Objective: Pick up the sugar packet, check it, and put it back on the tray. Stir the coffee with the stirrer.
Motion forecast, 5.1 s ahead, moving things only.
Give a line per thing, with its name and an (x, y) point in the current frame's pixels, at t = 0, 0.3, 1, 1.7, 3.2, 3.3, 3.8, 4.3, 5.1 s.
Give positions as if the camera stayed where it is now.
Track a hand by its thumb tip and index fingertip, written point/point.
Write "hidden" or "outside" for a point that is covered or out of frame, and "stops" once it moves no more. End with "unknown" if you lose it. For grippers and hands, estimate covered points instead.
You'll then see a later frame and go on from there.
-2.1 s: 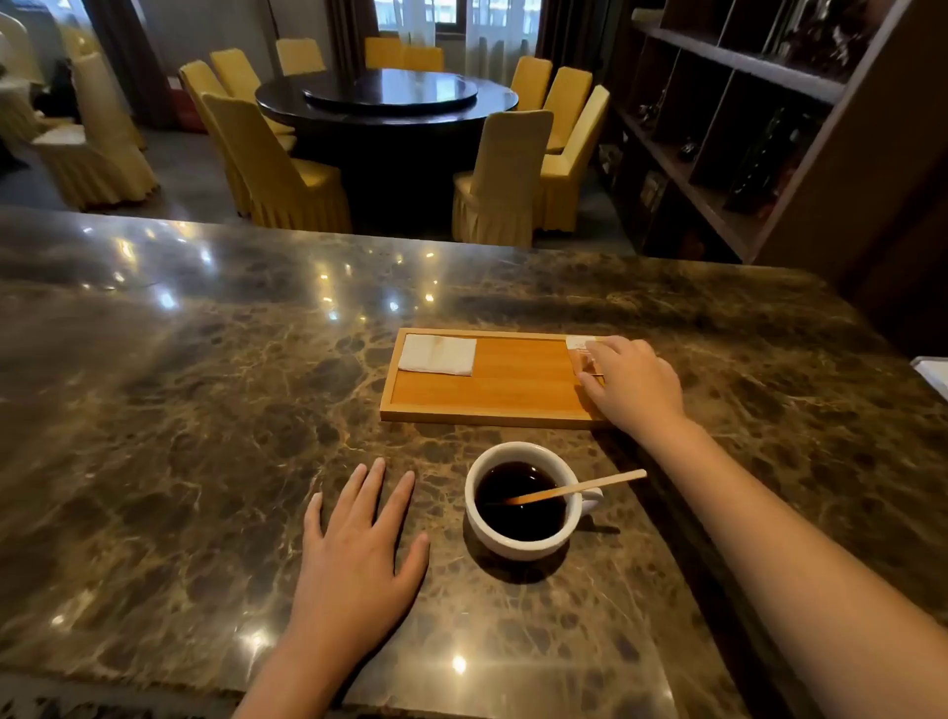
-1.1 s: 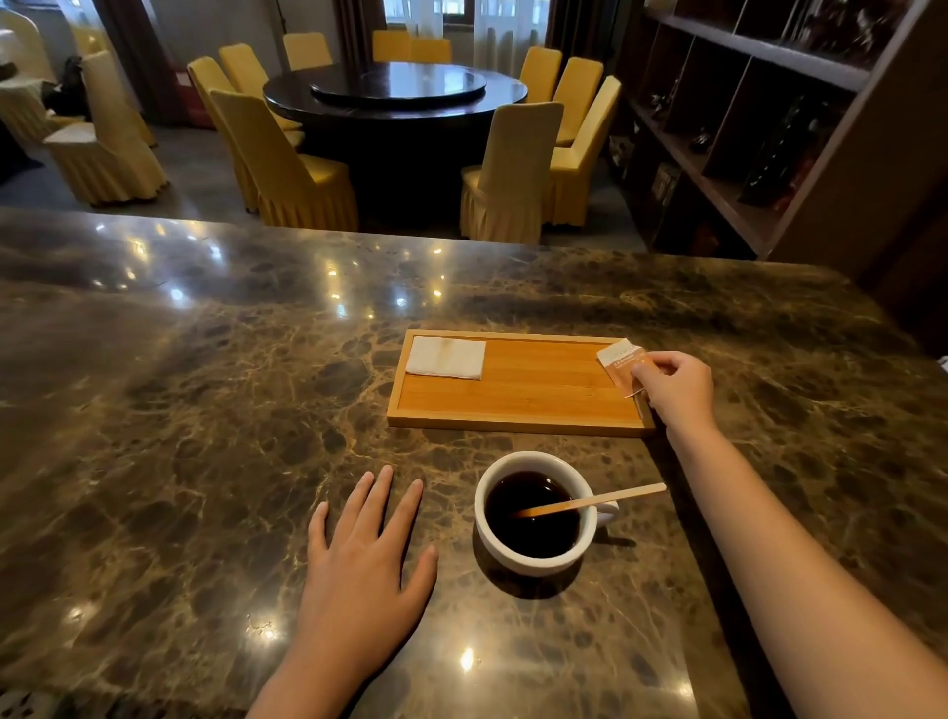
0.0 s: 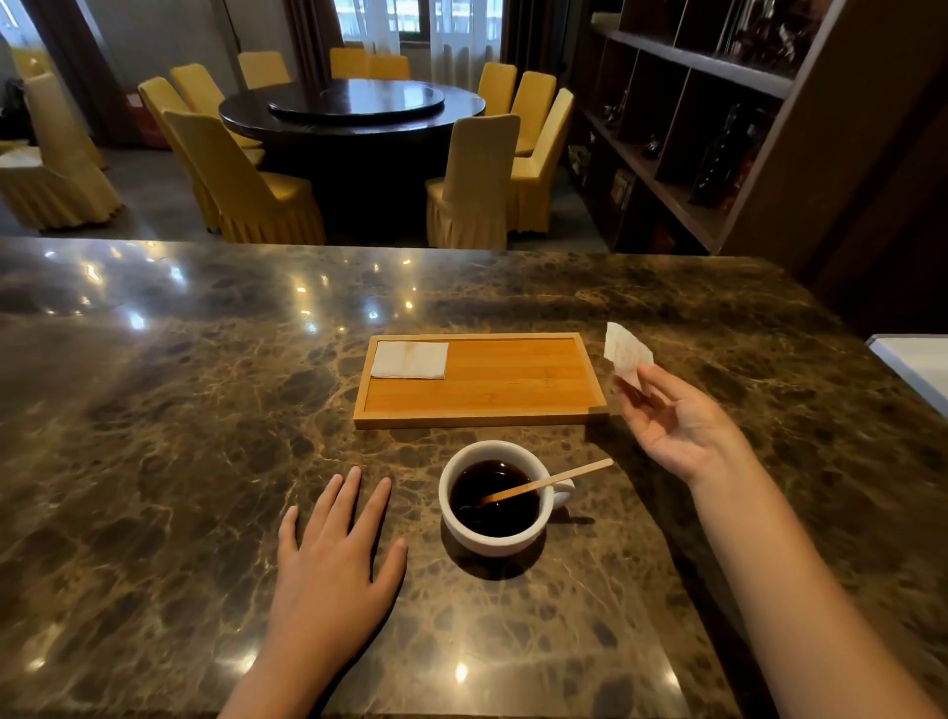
orange and white sugar packet: (627, 354) (597, 367) (516, 417) (587, 361) (554, 346) (554, 346) (556, 344) (556, 355) (556, 355)
wooden stirrer: (547, 482) (547, 482) (547, 482) (547, 482) (547, 482) (547, 482) (547, 482) (547, 482) (530, 460)
right hand: (630, 367)/(624, 364) (605, 378)/(603, 352) (529, 415)/(530, 381) (595, 376)/(573, 368) (546, 358)/(554, 355) (552, 359)/(556, 355) (556, 357)/(554, 351) (587, 389)/(570, 405) (542, 450)/(531, 442)

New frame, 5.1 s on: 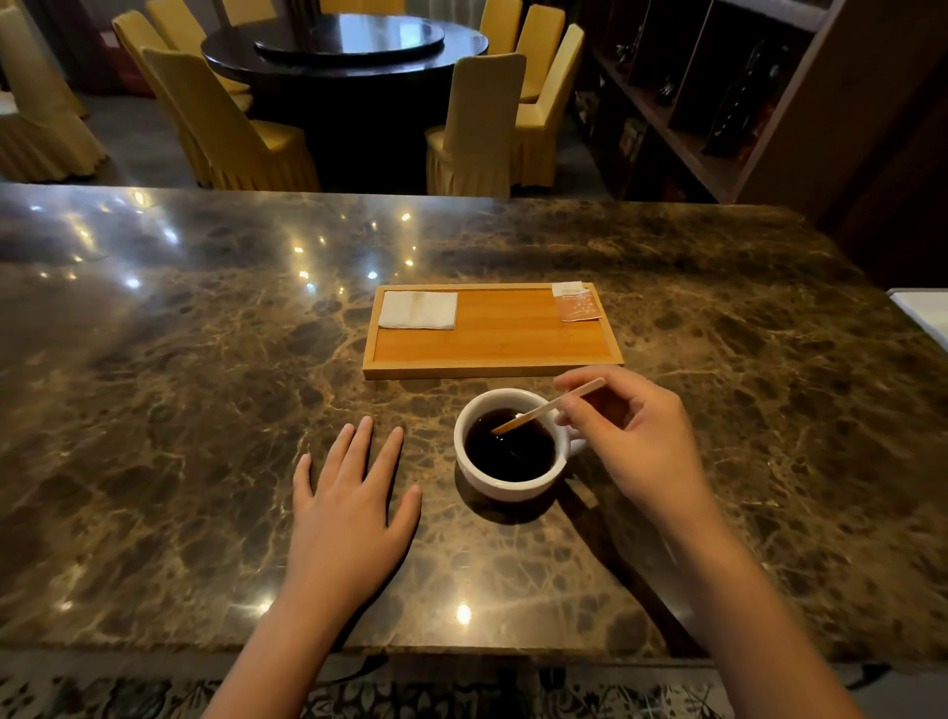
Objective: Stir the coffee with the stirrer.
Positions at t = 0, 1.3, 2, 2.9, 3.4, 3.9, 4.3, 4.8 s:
wooden stirrer: (548, 406) (573, 410) (558, 407) (572, 419) (539, 421) (584, 427) (586, 428) (611, 352)
right hand: (562, 396)/(551, 387) (580, 402)/(566, 402) (568, 403)/(551, 402) (586, 417)/(569, 416) (555, 417)/(540, 413) (591, 414)/(577, 419) (628, 396)/(613, 400) (654, 323)/(635, 321)

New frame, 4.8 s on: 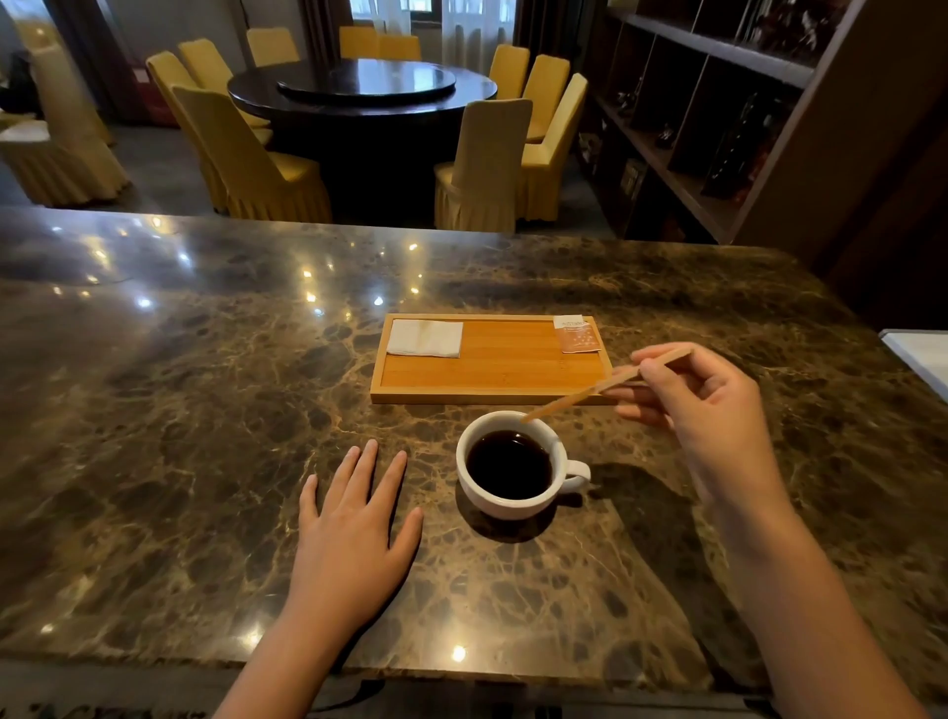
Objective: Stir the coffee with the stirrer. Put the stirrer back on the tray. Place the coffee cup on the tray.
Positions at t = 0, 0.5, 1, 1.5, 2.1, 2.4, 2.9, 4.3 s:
wooden stirrer: (607, 384) (454, 307) (426, 353) (427, 366) stops
white coffee cup: (511, 464) (511, 464) (511, 464) (511, 464) (511, 464) (511, 464) (511, 470) (513, 329)
right hand: (648, 358)/(630, 355) (471, 299)/(459, 283) (436, 377)/(429, 367) (439, 396)/(426, 373) (553, 446)/(553, 422) (547, 460)/(549, 447) (556, 458)/(549, 450) (545, 315)/(539, 319)

